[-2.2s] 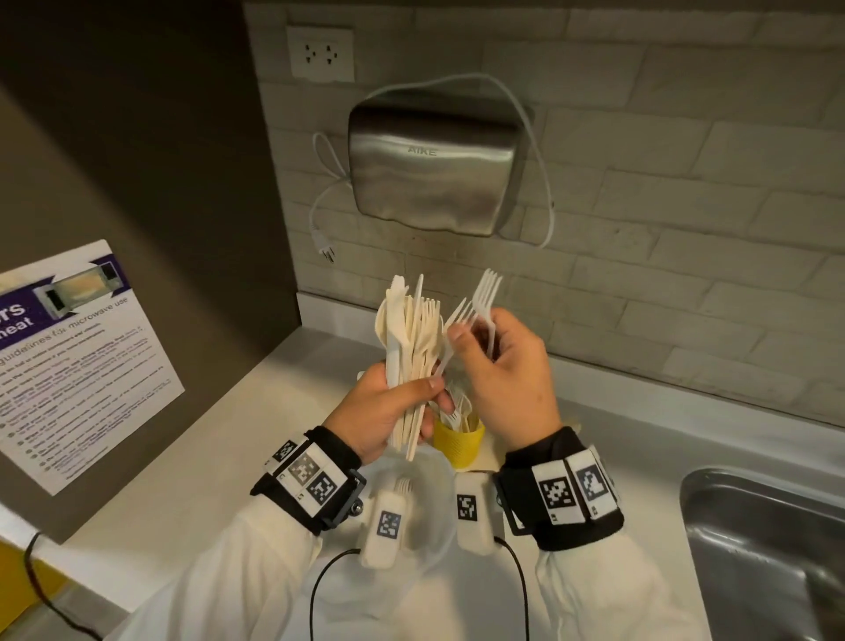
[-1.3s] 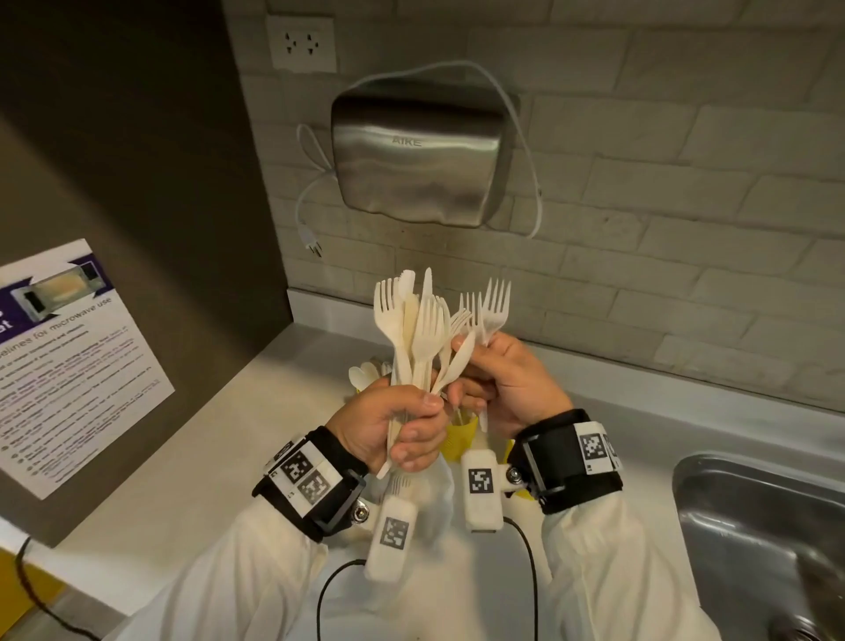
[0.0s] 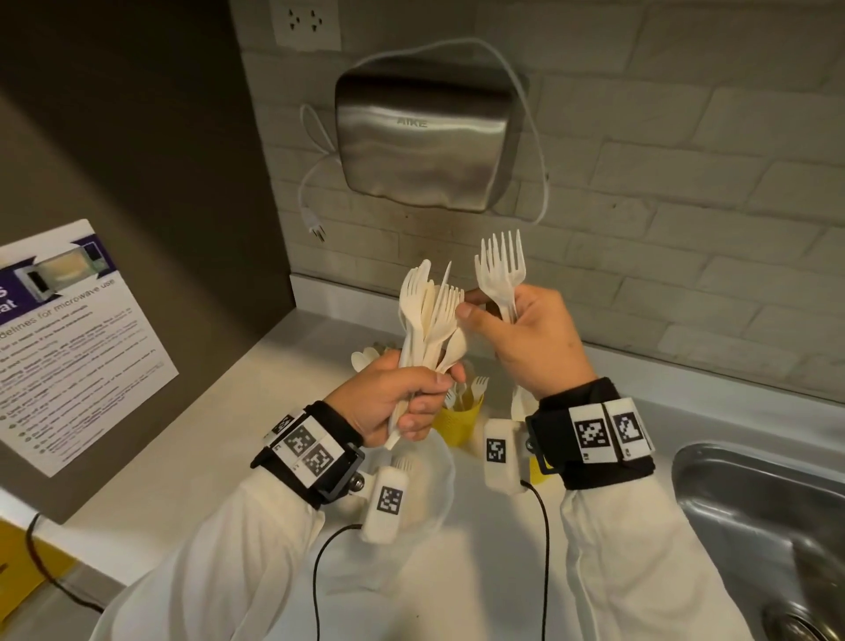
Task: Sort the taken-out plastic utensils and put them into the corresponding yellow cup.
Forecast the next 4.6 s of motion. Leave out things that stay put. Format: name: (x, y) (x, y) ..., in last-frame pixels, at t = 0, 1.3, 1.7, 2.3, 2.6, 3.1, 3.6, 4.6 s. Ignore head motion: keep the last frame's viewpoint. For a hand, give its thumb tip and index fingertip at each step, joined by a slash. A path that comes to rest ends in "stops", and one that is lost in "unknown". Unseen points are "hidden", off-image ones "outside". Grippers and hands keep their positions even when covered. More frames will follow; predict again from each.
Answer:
bundle of mixed white plastic utensils: (422, 344) (441, 342) (438, 316) (433, 309) (452, 320) (456, 320) (434, 302) (438, 316)
bunch of white plastic forks: (506, 297) (561, 269) (607, 289) (506, 299) (542, 293) (605, 298) (520, 298) (498, 283)
left hand: (453, 379)/(464, 379) (471, 383)/(466, 386) (449, 348)/(447, 354) (448, 338)/(453, 318) (467, 349)/(463, 349) (468, 350)/(467, 345) (430, 331)/(412, 310) (445, 344)/(429, 329)
right hand: (467, 307)/(464, 307) (545, 265)/(528, 272) (592, 242)/(571, 272) (452, 310)/(457, 305) (495, 278)/(501, 290) (587, 259)/(577, 270) (465, 304)/(468, 300) (463, 287)/(465, 284)

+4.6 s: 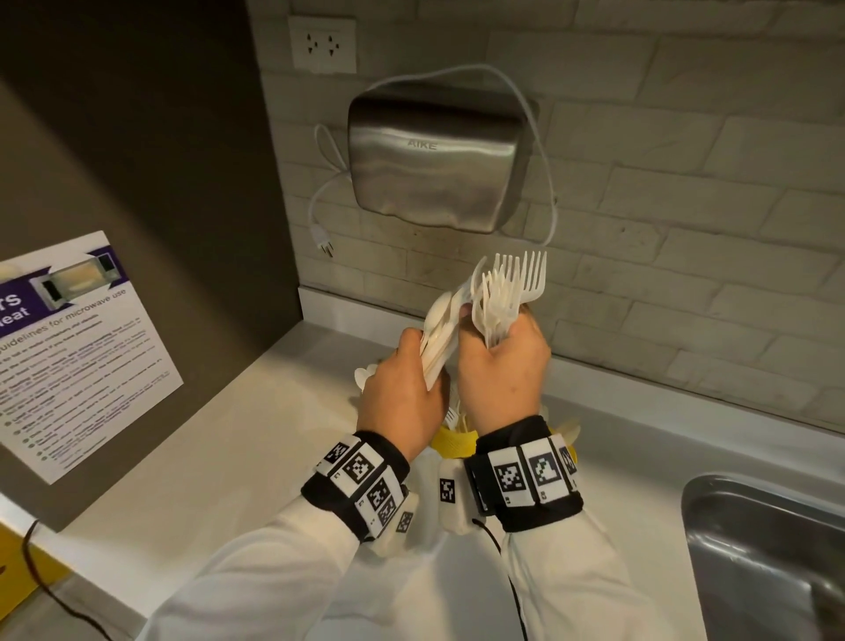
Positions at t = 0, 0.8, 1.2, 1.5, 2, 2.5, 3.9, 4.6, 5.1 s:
bundle of mixed white plastic utensils: (441, 337) (446, 340) (441, 338) (432, 350) (425, 338) (429, 337) (395, 354) (410, 357) (407, 352)
bunch of white plastic forks: (502, 307) (520, 301) (565, 315) (566, 337) (540, 318) (519, 307) (525, 351) (475, 392) (480, 385)
left hand: (448, 366)/(432, 350) (452, 371)/(442, 356) (454, 361)/(453, 365) (448, 361)/(464, 376) (444, 346)/(467, 365) (454, 356)/(447, 367) (429, 350)/(430, 362) (439, 365)/(422, 392) (437, 364)/(418, 391)
right hand: (466, 310)/(469, 307) (474, 309)/(475, 315) (538, 288)/(526, 285) (565, 301)/(544, 293) (488, 306)/(483, 314) (465, 314)/(460, 309) (495, 340)/(497, 361) (461, 400)/(463, 407) (460, 389)/(465, 408)

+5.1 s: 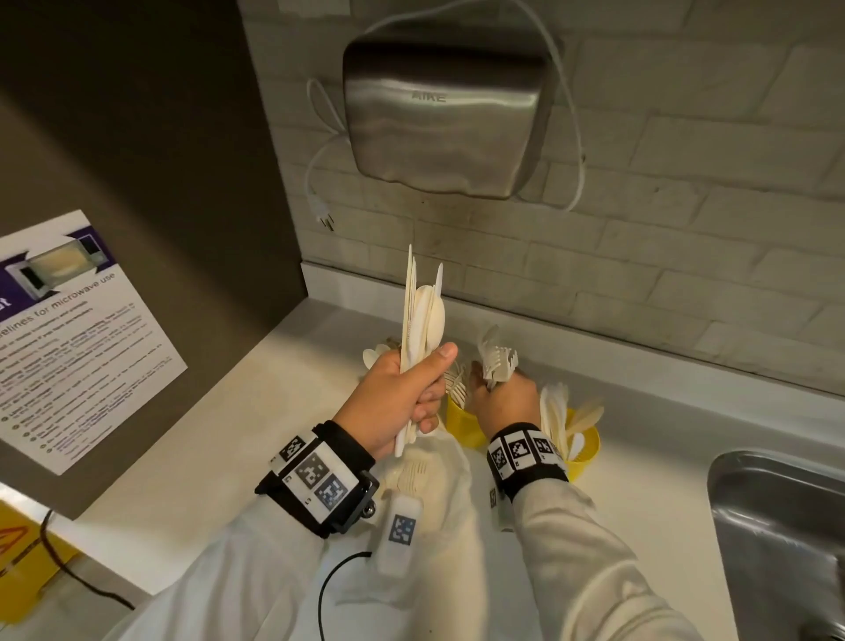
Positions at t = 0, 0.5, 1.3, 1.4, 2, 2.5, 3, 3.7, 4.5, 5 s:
bundle of mixed white plastic utensils: (419, 337) (412, 341) (417, 333) (410, 332) (418, 344) (411, 347) (429, 355) (432, 351) (446, 352) (473, 353)
bunch of white plastic forks: (496, 365) (484, 379) hidden hidden hidden hidden hidden hidden hidden hidden
bunch of white plastic knives: hidden hidden hidden hidden (457, 327) (580, 295) (519, 338) (507, 320) (556, 309) (540, 302)
left hand: (452, 349)/(432, 380) (447, 350)/(441, 365) (457, 355)/(432, 387) (451, 354)/(428, 381) (452, 386)/(444, 389) (445, 366)/(435, 396) (464, 382)/(451, 403) (458, 382)/(446, 413) (468, 379)/(464, 411) (497, 385)/(512, 423)
right hand: (475, 370)/(480, 389) (465, 377)/(478, 397) (454, 358)/(477, 332) (466, 322)/(483, 296) (465, 318)/(475, 309) (629, 225)/(631, 219) (465, 300)/(466, 307) (475, 282)/(469, 299) (585, 263)/(584, 278) (495, 287)/(492, 300)

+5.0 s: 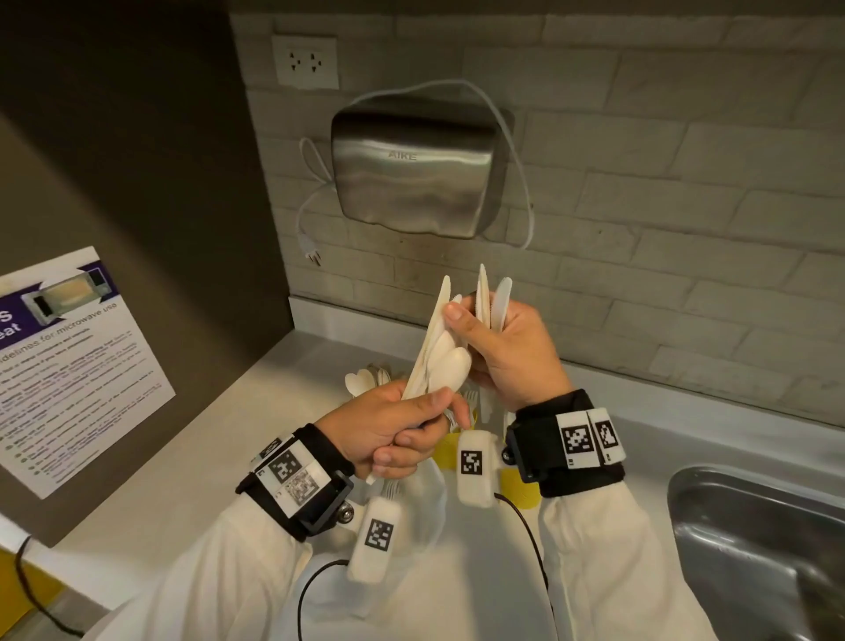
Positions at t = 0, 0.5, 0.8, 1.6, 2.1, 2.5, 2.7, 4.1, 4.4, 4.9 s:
bundle of mixed white plastic utensils: (434, 362) (438, 369) (444, 377) (442, 355) (390, 359) (391, 349) (382, 324) (368, 361) (380, 381) hidden
bunch of white plastic knives: (490, 320) (486, 325) (502, 326) (491, 312) (543, 324) (487, 336) (442, 369) (613, 398) (631, 409) (559, 421)
left hand: (453, 387)/(468, 421) (454, 392)/(449, 424) (463, 399)/(452, 432) (456, 366)/(449, 382) (420, 340)/(425, 360) (403, 311)/(413, 350) (389, 292)/(419, 324) (385, 366)/(370, 377) (398, 397)/(380, 401) (453, 407)/(444, 389)
right hand: (452, 309)/(451, 319) (460, 301)/(455, 322) (523, 291)/(507, 303) (465, 303)/(466, 325) (529, 278)/(521, 313) (449, 317)/(450, 355) (422, 357)/(417, 392) (614, 355)/(608, 384) (628, 367)/(612, 402) (547, 393)/(536, 422)

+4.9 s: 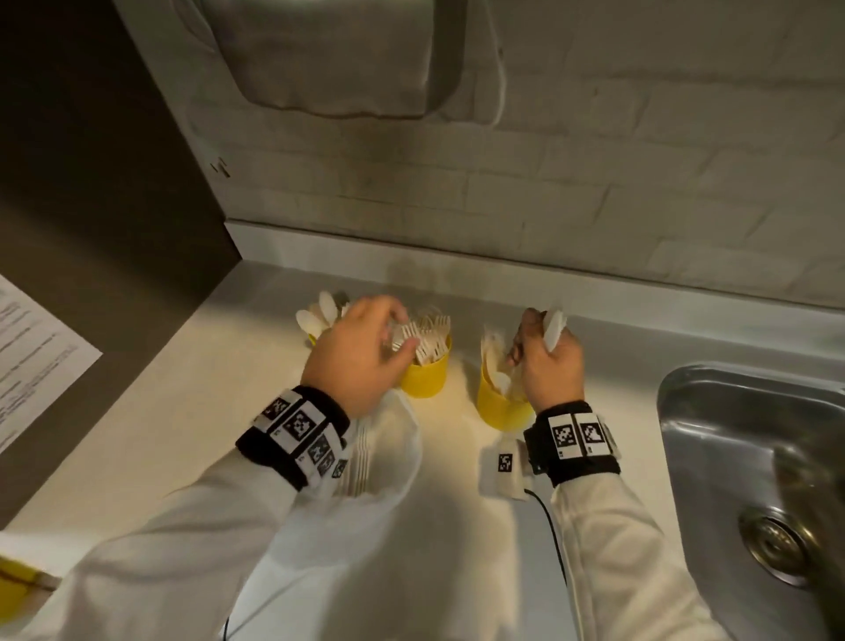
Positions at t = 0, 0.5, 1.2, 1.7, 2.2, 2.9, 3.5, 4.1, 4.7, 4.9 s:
stack of cream plastic spoons and forks: (362, 465) (362, 465) (362, 465) (362, 465) (362, 465) (362, 465) (353, 479) (362, 478) (379, 449) (380, 443)
translucent white plastic bag: (350, 482) (350, 482) (350, 482) (350, 482) (329, 468) (329, 480) (340, 488) (350, 494) (352, 473) (352, 473)
left hand: (417, 342)/(404, 321) (494, 401)/(483, 410) (500, 376)/(478, 396) (371, 411)/(379, 401) (340, 501)/(324, 473) (371, 490)/(326, 456) (341, 492)/(324, 452) (361, 488)/(364, 462) (398, 453)/(395, 425) (388, 444)/(396, 449)
right hand: (529, 312)/(516, 346) (508, 341)/(504, 311) (529, 374)/(525, 339) (490, 353)/(486, 326) (340, 495)/(346, 488) (370, 495)/(359, 488) (386, 482)/(379, 424) (387, 422)/(387, 456) (385, 408)/(398, 407) (385, 416)/(395, 395)

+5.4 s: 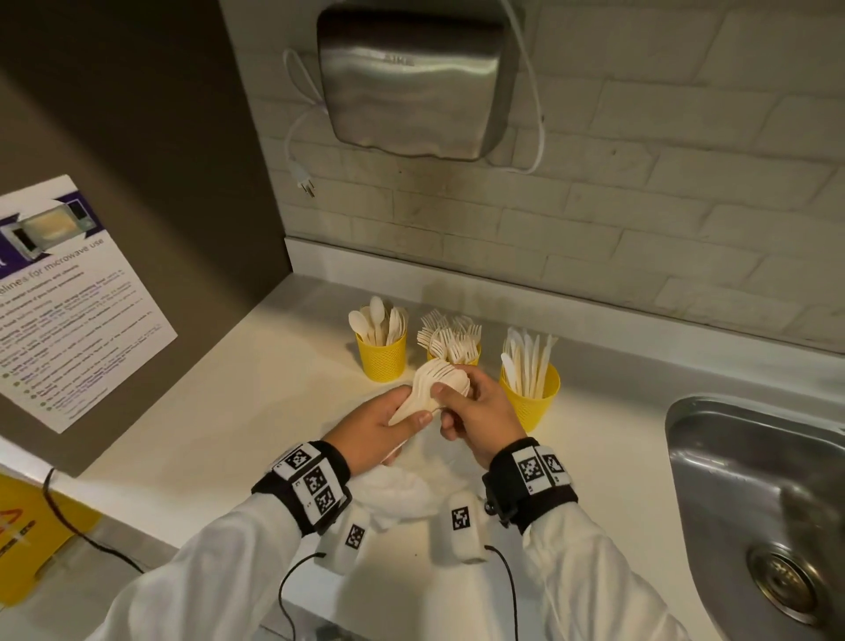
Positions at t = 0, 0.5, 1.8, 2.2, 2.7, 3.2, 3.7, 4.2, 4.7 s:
stack of cream plastic spoons and forks: (426, 395) (400, 365) (369, 337) (358, 333) (357, 330) (351, 289) (356, 299) (358, 300) (360, 311)
single white plastic spoon: hidden hidden hidden hidden hidden hidden hidden (398, 287) (489, 286)
left hand: (428, 412)/(434, 404) (403, 376)/(419, 379) (378, 345)/(388, 351) (365, 337)/(378, 348) (369, 338)/(382, 348) (360, 296)/(370, 296) (367, 306)/(378, 318) (370, 312)/(384, 319) (372, 319)/(385, 332)
right hand: (435, 388)/(440, 378) (418, 358)/(420, 352) (395, 344)/(403, 328) (418, 316)/(401, 318) (400, 319)/(395, 326) (383, 283)/(384, 280) (393, 294)/(390, 297) (408, 268)/(401, 287) (513, 241)/(508, 244)

